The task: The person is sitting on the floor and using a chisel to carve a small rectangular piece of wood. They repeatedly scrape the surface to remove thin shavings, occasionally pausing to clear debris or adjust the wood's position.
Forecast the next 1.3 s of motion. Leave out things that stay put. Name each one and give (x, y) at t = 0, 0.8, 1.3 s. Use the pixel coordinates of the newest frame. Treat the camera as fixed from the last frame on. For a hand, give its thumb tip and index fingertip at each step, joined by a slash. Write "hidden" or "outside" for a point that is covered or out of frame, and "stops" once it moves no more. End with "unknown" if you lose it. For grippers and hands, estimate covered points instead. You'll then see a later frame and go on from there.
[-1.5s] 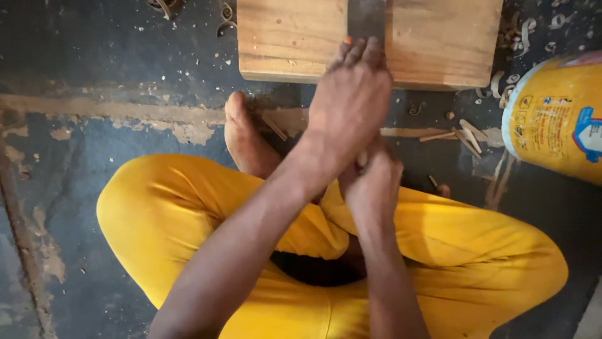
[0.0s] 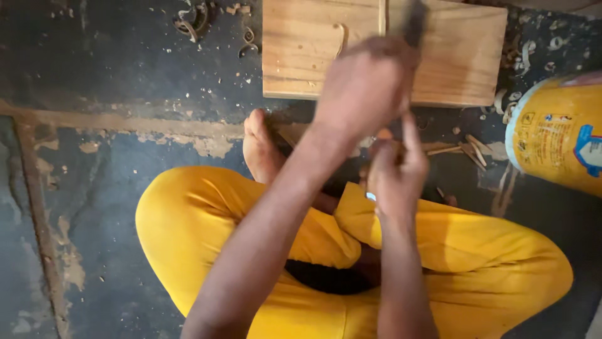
wide-blade chisel with wooden handle: (405, 83) (398, 116) (394, 119)
left hand: (397, 68)/(405, 59) (365, 41)/(375, 30) (350, 40)/(375, 25)
right hand: (383, 139)/(395, 120) (380, 167)/(399, 138) (379, 168)/(395, 139)

